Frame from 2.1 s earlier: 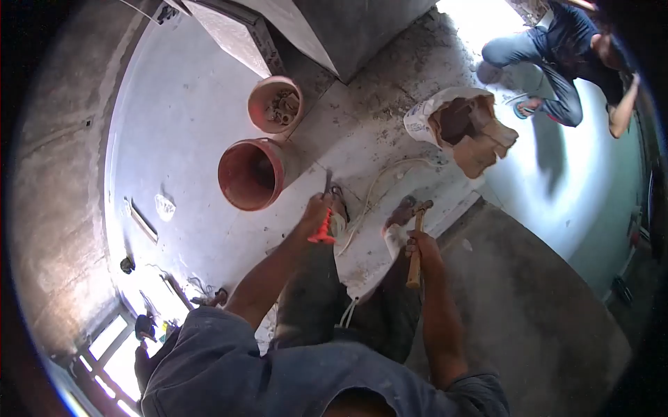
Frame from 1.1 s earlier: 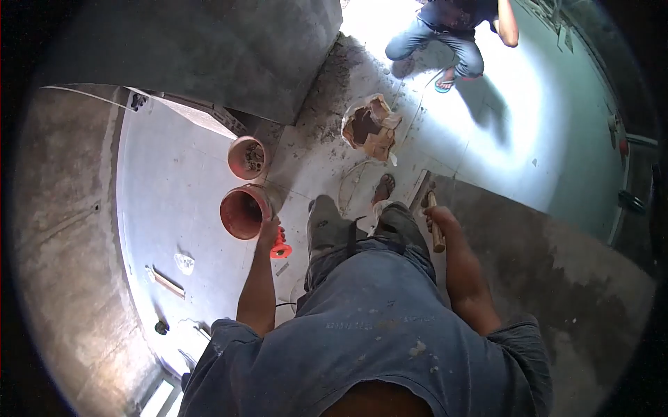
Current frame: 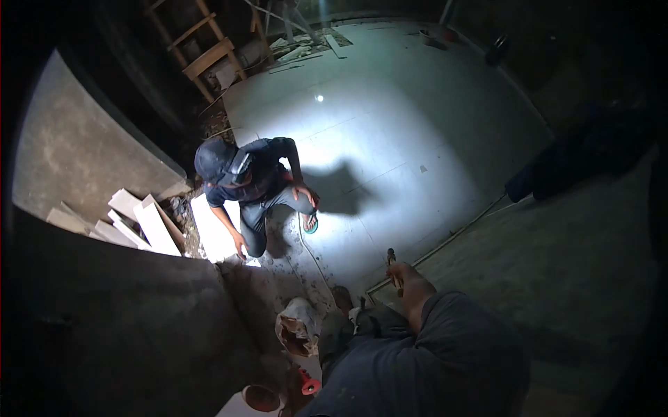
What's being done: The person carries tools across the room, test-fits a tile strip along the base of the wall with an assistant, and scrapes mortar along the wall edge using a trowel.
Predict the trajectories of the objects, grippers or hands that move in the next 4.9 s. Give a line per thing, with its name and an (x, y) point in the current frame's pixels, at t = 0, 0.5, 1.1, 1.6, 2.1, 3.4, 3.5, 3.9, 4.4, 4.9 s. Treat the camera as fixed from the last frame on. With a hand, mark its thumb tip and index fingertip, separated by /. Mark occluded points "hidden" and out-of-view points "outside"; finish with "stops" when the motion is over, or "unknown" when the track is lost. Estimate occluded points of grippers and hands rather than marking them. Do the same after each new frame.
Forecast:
chisel with red hand guard: (307, 382) (280, 334) (288, 237) (363, 149) (391, 75) (441, 30) (446, 22) (450, 24) (452, 20) (454, 9)
wooden-handled hammer: (396, 271) (415, 261) (448, 218) (473, 185) (480, 133) (493, 57) (493, 54) (494, 42) (495, 32) (482, 19)
left hand: (298, 355)/(304, 362) (280, 312)/(284, 321) (296, 220)/(294, 229) (371, 142)/(368, 147) (393, 72)/(391, 75) (443, 30)/(441, 31) (448, 22)/(447, 23) (451, 24)/(450, 24) (452, 20)/(452, 20) (454, 8)/(454, 9)
right hand: (385, 273)/(388, 276) (407, 260)/(408, 263) (447, 213)/(445, 222) (470, 186)/(470, 191) (481, 133)/(479, 136) (492, 55)/(494, 60) (490, 54)/(492, 58) (493, 49)/(493, 52) (493, 32)/(494, 32) (488, 30)/(489, 30)

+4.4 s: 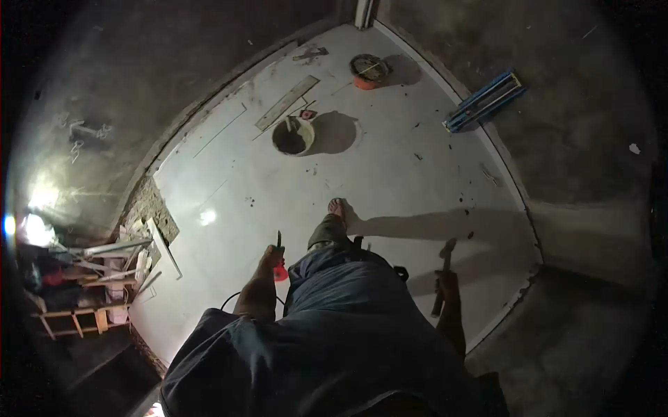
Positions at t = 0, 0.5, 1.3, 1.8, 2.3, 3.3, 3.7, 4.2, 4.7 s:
chisel with red hand guard: (280, 261) (317, 108) (382, 21) (370, 40) (387, 44) (341, 55) (326, 77) (325, 88) (326, 113)
wooden-handled hammer: (443, 279) (430, 159) (388, 22) (377, 36) (389, 36) (348, 54) (333, 78) (330, 90) (329, 115)
red mortar bucket: (367, 72) (367, 72) (367, 72) (367, 72) (367, 63) (402, 47) (378, 37) (351, 34) (351, 34)
left hand: (282, 248)/(281, 256) (319, 99)/(318, 106) (382, 20)/(381, 26) (359, 37)/(365, 42) (377, 43)/(382, 44) (343, 54)/(343, 58) (329, 75)/(327, 80) (325, 86)/(323, 92) (328, 111)/(326, 116)
right hand: (438, 271)/(439, 276) (438, 209)/(440, 214) (386, 20)/(387, 15) (374, 43)/(372, 39) (372, 49)/(376, 51) (406, 40)/(410, 41) (371, 37)/(372, 39) (335, 39)/(334, 40) (321, 39)/(322, 41)

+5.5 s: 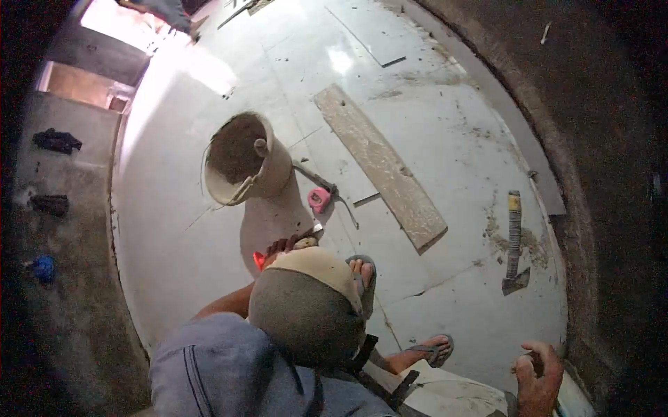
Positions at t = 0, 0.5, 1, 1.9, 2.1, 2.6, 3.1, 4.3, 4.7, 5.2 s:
chisel with red hand guard: (282, 248) (295, 247) (312, 246) stops
wooden-handled hammer: (292, 248) (308, 265) stops
white tile strip: (365, 33) (365, 33) (365, 33) (402, 108) (427, 144) (470, 237) (506, 272) (521, 293) stops
left hand: (295, 261)/(285, 258) (380, 127)/(365, 125) (402, 50)/(373, 50) (428, 165)/(419, 156) (452, 238)/(442, 213) (453, 212)/(476, 190) (473, 183)/(507, 173) (506, 233)/(508, 231) (496, 241)/(497, 239) (495, 240)/(496, 237)
right hand: (527, 358)/(528, 346) (526, 330)/(526, 323) (535, 328)/(529, 331) (468, 186)/(476, 184) (422, 167)/(440, 165) (490, 285)/(495, 281) (515, 344)/(525, 335) (551, 313)/(551, 310) (549, 241)/(555, 226) (546, 230)/(549, 219)

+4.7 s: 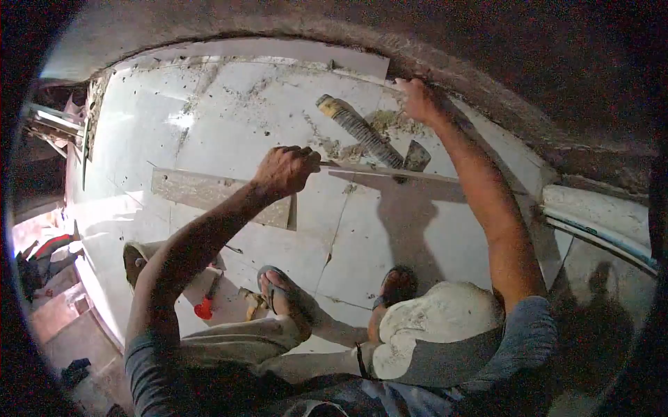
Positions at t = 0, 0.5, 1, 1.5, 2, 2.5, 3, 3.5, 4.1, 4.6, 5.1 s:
white tile strip: (423, 180) (419, 179) (420, 179) (430, 181) (449, 176) (475, 121) (477, 114) (479, 113) (484, 117) (488, 118) (506, 133)
left hand: (314, 166)/(315, 163) (314, 166)/(312, 162) (313, 167)/(313, 160) (313, 171)/(313, 166) (329, 152)/(333, 143) (272, 154)/(274, 134) (273, 164)/(274, 146) (279, 166)/(282, 148) (290, 162)/(292, 146) (292, 158)/(296, 142) (299, 160)/(305, 144)
right hand: (410, 97)/(401, 79) (399, 91)/(393, 79) (407, 97)/(396, 82) (386, 133)/(390, 128) (470, 175)/(463, 158) (509, 136)/(506, 120) (503, 123)/(501, 113) (500, 119)/(501, 108) (502, 120)/(500, 107) (500, 119)/(498, 106) (509, 125)/(508, 108)

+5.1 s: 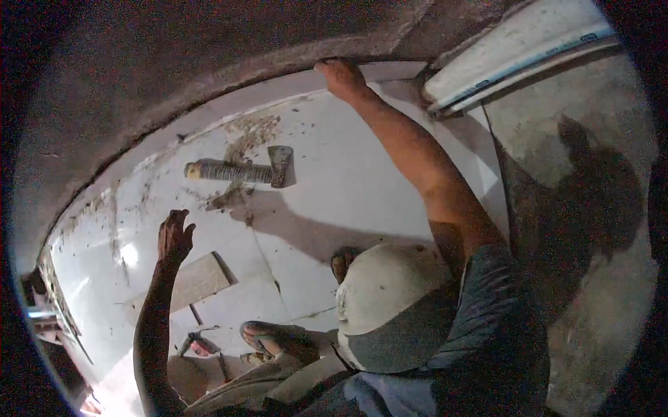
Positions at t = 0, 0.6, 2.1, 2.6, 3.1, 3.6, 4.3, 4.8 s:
white tile strip: (318, 80) (318, 81) (274, 203) (284, 215) stops
mortar trowel: hidden hidden hidden (158, 394) (177, 405) (177, 416) (118, 277) (379, 124)
left hand: (191, 226)/(186, 212) (194, 221)/(190, 206) (135, 326)/(134, 328) (151, 394)/(147, 392) (180, 411)/outside outside (124, 318)/(136, 311) (266, 287)/(266, 279)
right hand: (327, 71)/(316, 59) (326, 75)/(319, 70) (285, 204)/(283, 196) (281, 211)/(276, 202) (263, 185)/(259, 176) (227, 200)/(222, 190) (146, 277)/(171, 281) (371, 134)/(377, 125)

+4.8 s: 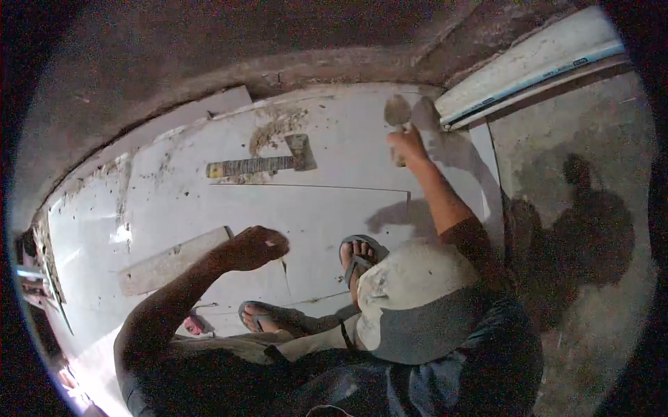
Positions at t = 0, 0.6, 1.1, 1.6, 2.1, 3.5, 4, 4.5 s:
mortar trowel: (398, 125) (413, 105) (381, 111) (422, 107) (335, 114) (280, 110) (332, 108) (348, 112)
left hand: (285, 253)/(284, 247) (272, 225)/(272, 216) (261, 220)/(260, 213) (258, 223)/(258, 216) (264, 219)/(263, 213) (242, 228)/(241, 223) (234, 224)/(233, 220) (236, 225)/(237, 221)
right hand: (390, 133)/(395, 127) (431, 117)/(438, 112) (392, 117)/(400, 112) (423, 115)/(432, 115) (354, 123)/(360, 115) (285, 116)/(300, 105) (342, 114)/(358, 110) (356, 120)/(371, 114)

